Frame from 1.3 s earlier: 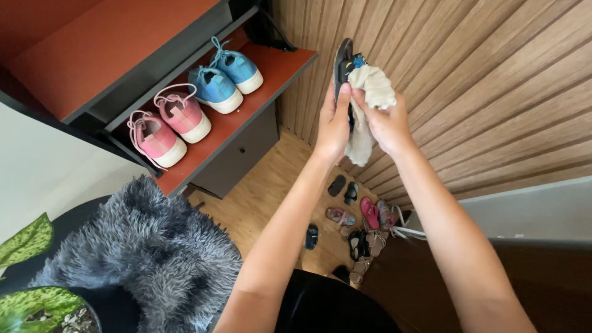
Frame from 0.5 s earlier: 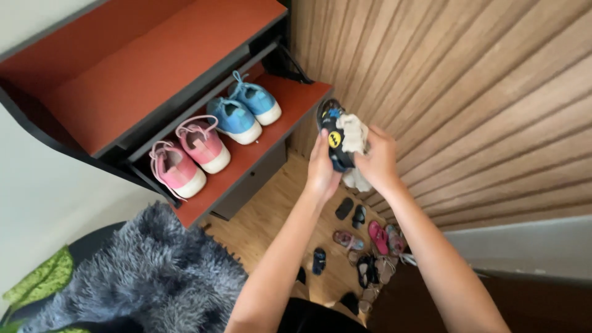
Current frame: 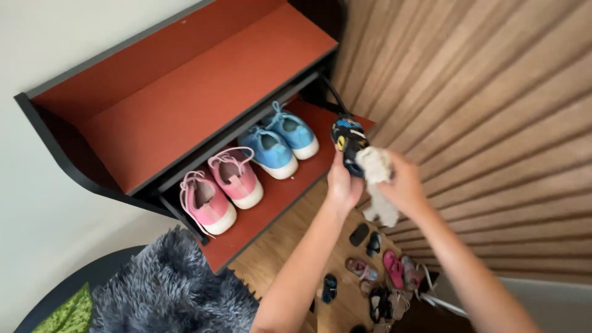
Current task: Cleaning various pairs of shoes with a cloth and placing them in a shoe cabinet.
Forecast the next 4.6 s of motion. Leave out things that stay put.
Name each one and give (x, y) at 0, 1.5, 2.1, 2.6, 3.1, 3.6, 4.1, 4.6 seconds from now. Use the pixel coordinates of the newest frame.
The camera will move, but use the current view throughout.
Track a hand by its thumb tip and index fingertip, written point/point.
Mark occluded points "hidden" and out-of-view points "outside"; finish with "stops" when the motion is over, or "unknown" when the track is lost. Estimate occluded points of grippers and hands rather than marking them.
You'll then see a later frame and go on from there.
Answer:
off-white cloth: (376, 178) (412, 218) (399, 266) (374, 285) (344, 288) (331, 295) (343, 284) (380, 269)
black Batman kids' sandal: (350, 145) (296, 105) stops
black Batman kids' sandal: (329, 289) (329, 289) (329, 289) (329, 283) (329, 278) (329, 274) (345, 265) (378, 245)
left hand: (338, 146)/(349, 139) (404, 191)/(407, 203) (395, 247)/(392, 250) (361, 258)/(362, 259) (338, 271)/(339, 271) (330, 281)/(325, 276) (343, 267)/(339, 263) (371, 244)/(369, 237)
right hand: (378, 182)/(378, 153) (412, 224)/(412, 204) (395, 263)/(396, 250) (367, 282)/(371, 273) (340, 286)/(345, 283) (327, 287)/(332, 284) (338, 282)/(343, 277) (374, 259)/(382, 253)

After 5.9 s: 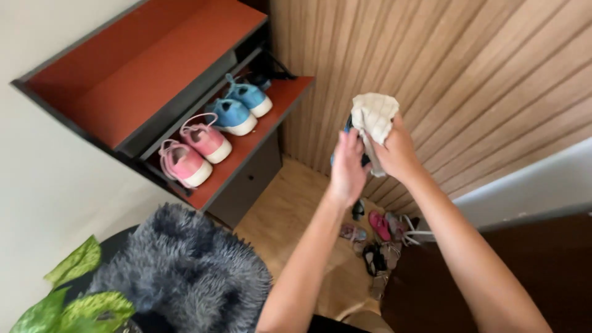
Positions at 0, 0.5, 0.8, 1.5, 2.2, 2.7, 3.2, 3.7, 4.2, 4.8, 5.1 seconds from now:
off-white cloth: (374, 120) (382, 123) (373, 120) (390, 128) (391, 124) (405, 114) (416, 118) (382, 137) (381, 127) (373, 124) (372, 134)
black Batman kids' sandal: (353, 137) (368, 142) (372, 146) (380, 148) (374, 128) (388, 121) (381, 129) (392, 120) (389, 113) (386, 105) (372, 114)
left hand: (339, 132)/(358, 122) (322, 124)/(359, 121) (344, 126)/(365, 121) (376, 128)/(379, 127) (333, 110)/(355, 112) (367, 131)/(369, 132) (365, 118)/(361, 124) (348, 99)/(368, 107) (353, 99)/(371, 102) (356, 92)/(360, 101) (364, 112)/(371, 110)
right hand: (363, 131)/(365, 111) (375, 134)/(377, 111) (371, 135)/(375, 117) (372, 121)/(381, 116) (386, 109)/(388, 98) (399, 96)/(404, 93) (413, 105)/(421, 98) (372, 138)/(375, 128) (366, 114)/(372, 113) (361, 110)/(369, 102) (357, 117)/(363, 109)

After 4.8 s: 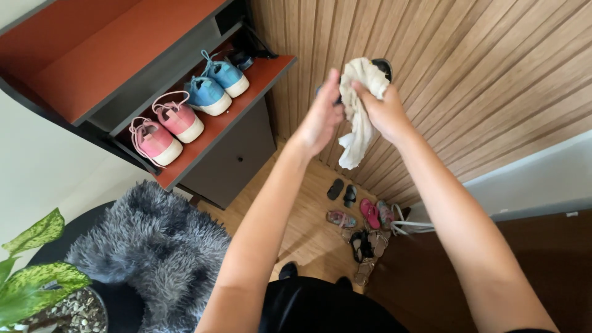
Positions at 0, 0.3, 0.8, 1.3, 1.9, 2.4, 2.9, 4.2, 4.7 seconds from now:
off-white cloth: (359, 100) (357, 111) (356, 111) (361, 119) (360, 119) (360, 127) (368, 129) (385, 112) (389, 121)
black Batman kids' sandal: (361, 76) (348, 86) (345, 87) (341, 88) (354, 91) (357, 96) (360, 95) (364, 79) (370, 80)
left hand: (333, 62)/(345, 75) (345, 86)/(355, 84) (357, 88)/(364, 92) (305, 77)/(328, 87) (333, 85)/(343, 88) (345, 96)/(352, 99) (352, 98)/(355, 98) (309, 94)/(350, 98) (333, 84)/(351, 91)
right hand: (346, 84)/(355, 76) (341, 91)/(349, 84) (341, 91)/(350, 86) (362, 102)/(364, 96) (347, 113)/(353, 103) (351, 112)/(357, 103) (357, 105)/(361, 103) (366, 97)/(380, 81) (385, 92)/(393, 82)

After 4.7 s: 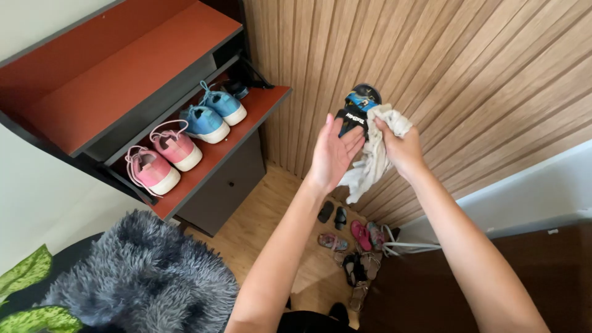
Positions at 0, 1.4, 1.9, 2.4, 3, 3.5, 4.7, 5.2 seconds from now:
off-white cloth: (376, 148) (357, 138) (360, 148) (343, 153) (346, 150) (378, 154) (363, 135) (382, 116)
black Batman kids' sandal: (357, 111) (350, 116) (345, 118) (346, 111) (341, 120) (349, 123) (339, 145) (314, 129)
left hand: (324, 114)/(339, 120) (333, 124)/(340, 121) (315, 119)/(333, 117) (285, 114)/(331, 111) (300, 127)/(329, 123) (284, 123)/(330, 129) (325, 135)/(340, 129) (336, 169)/(341, 168)
right hand: (371, 121)/(378, 112) (341, 126)/(351, 125) (349, 118)/(355, 116) (330, 138)/(337, 127) (333, 132)/(345, 131) (393, 110)/(375, 116) (367, 107)/(375, 107) (416, 71)/(388, 71)

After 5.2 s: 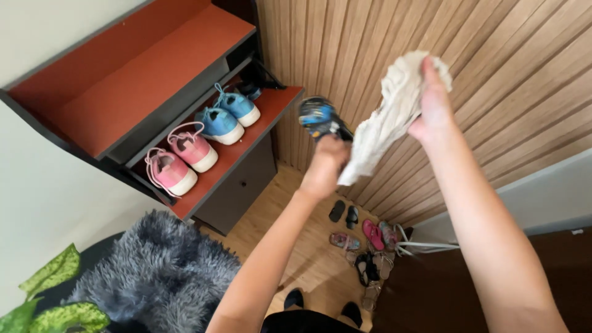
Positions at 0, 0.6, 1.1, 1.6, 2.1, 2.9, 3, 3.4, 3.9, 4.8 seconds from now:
off-white cloth: (393, 106) (382, 116) (358, 121) (318, 106) (329, 95) (315, 84) (318, 82) (319, 77) (316, 73) (296, 78)
black Batman kids' sandal: (249, 91) (249, 91) (249, 91) (249, 91) (249, 91) (249, 91) (249, 91) (249, 91) (258, 67) (267, 59)
black Batman kids' sandal: (323, 122) (349, 125) (339, 95) (295, 87) (303, 70) (293, 42) (298, 40) (301, 26) (288, 12) (273, 46)
blue sneaker: (240, 108) (240, 108) (240, 108) (240, 108) (240, 108) (266, 85) (266, 81) (261, 73) (253, 59) (253, 59)
left hand: (346, 162)/(351, 161) (354, 164)/(361, 161) (345, 136)/(335, 134) (296, 113)/(292, 119) (309, 111)/(298, 109) (269, 102)/(269, 102) (267, 104)/(268, 104) (257, 103)/(260, 105) (269, 90)/(269, 92) (299, 96)/(289, 92)
right hand: (429, 57)/(400, 59) (367, 117)/(379, 104) (358, 69)/(360, 81) (313, 120)/(310, 113) (310, 102)/(322, 99) (298, 93)/(305, 88) (302, 88)/(310, 83) (309, 84)/(317, 80) (309, 82)/(315, 76) (279, 74)/(282, 66)

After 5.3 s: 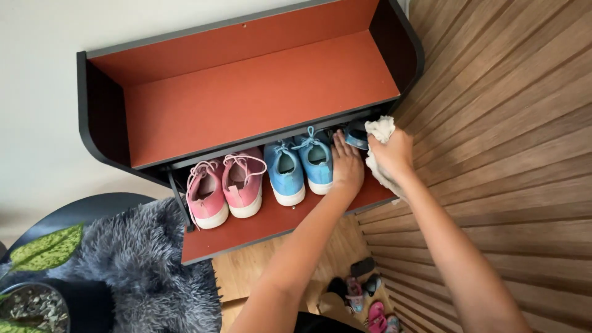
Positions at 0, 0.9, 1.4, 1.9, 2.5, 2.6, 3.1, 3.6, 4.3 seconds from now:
off-white cloth: (377, 148) (372, 141) (353, 140) (368, 163) (376, 184) (381, 176) (339, 180) (269, 169) (269, 166)
black Batman kids' sandal: (339, 135) (348, 142) (347, 153) (340, 139) (340, 139) (340, 139) hidden hidden hidden
black Batman kids' sandal: (359, 135) (366, 134) (368, 131) (338, 130) (338, 130) (338, 130) (338, 130) hidden hidden
tilt-out shoe cabinet door: (287, 219) (287, 219) (287, 219) (287, 219) (276, 201) (275, 195) (261, 158) (272, 149) (278, 155)
left hand: (356, 155)/(348, 138) (362, 163)/(357, 153) (365, 172)/(361, 163) (339, 164)/(335, 154) (267, 211)/(269, 205) (263, 204)/(266, 197) (234, 165)/(238, 146) (235, 163)/(239, 137) (256, 202)/(241, 161)
right hand: (367, 136)/(376, 133) (358, 136)/(376, 123) (359, 144)/(356, 138) (355, 182)/(354, 169) (335, 200)/(328, 195) (338, 188)/(329, 183) (310, 197)/(306, 193) (280, 159)/(265, 149) (285, 164)/(269, 141)

